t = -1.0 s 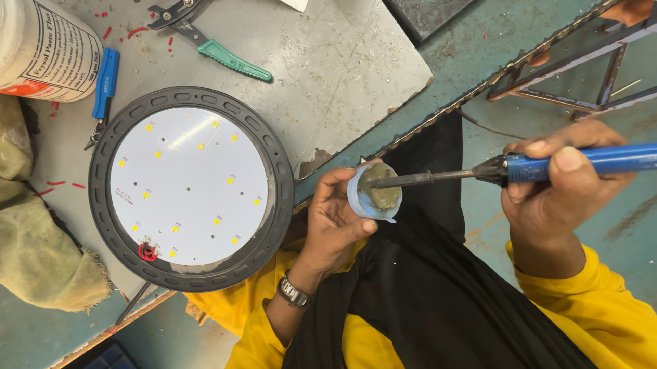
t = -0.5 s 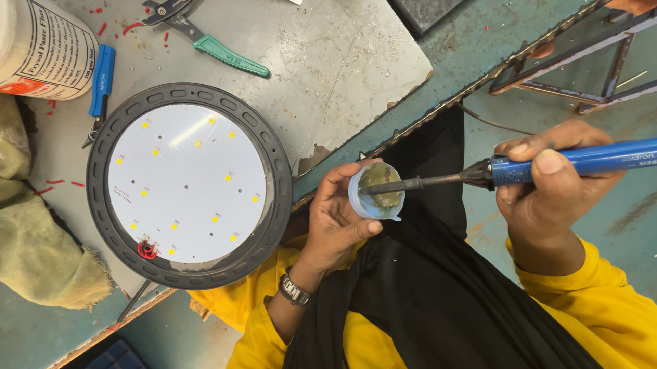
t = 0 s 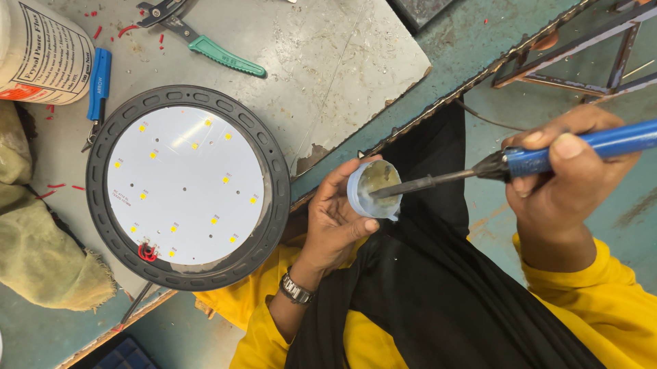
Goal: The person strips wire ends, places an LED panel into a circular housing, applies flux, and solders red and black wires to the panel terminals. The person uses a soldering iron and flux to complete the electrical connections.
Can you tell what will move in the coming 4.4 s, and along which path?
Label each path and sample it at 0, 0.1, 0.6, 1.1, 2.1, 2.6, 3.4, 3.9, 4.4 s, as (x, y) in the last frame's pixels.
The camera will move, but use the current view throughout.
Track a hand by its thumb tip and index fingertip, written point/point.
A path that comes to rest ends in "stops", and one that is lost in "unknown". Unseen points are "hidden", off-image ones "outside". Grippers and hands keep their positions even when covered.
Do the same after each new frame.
blue-handled soldering iron: (518, 164) (520, 158) (507, 167) (519, 165) (542, 148) hidden hidden hidden hidden
small blue flux cup: (375, 190) (376, 190) (375, 190) (372, 191) (374, 197) (365, 206) (383, 199) stops
left hand: (376, 227)/(358, 161) (376, 226)/(358, 161) (376, 225)/(358, 161) (372, 226)/(354, 161) (367, 231)/(357, 164) (329, 220)/(364, 169) (340, 179)/(393, 179) (341, 175)/(392, 188) (341, 174)/(392, 188)
right hand: (565, 141)/(543, 150) (567, 136)/(545, 147) (540, 145)/(525, 150) (561, 144)/(547, 152) (623, 121)/(585, 136) outside (420, 184)/(413, 170) (416, 189)/(382, 188) (407, 187)/(375, 185)

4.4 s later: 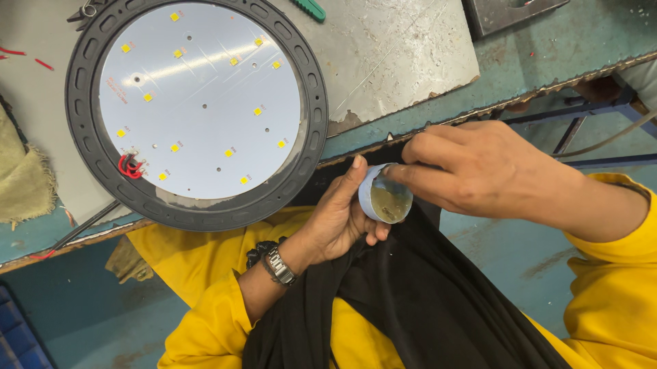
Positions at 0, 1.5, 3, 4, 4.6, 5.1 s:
small blue flux cup: (386, 194) (393, 195) (467, 166) (366, 2) outside outside
round white LED panel: (200, 103) (200, 103) (200, 103) (200, 103) (200, 103) (216, 104)
left hand: (353, 156)/(395, 185) (360, 160)/(401, 178) (438, 177)/(442, 127) (25, 309)/(57, 264) (146, 175)/(130, 157) (205, 80)/(129, 10)
right hand: (420, 185)/(393, 174) (619, 161)/(609, 156) (432, 208)/(524, 138) (388, 37)/outside (396, 132)/(384, 139) (291, 167)/(284, 82)

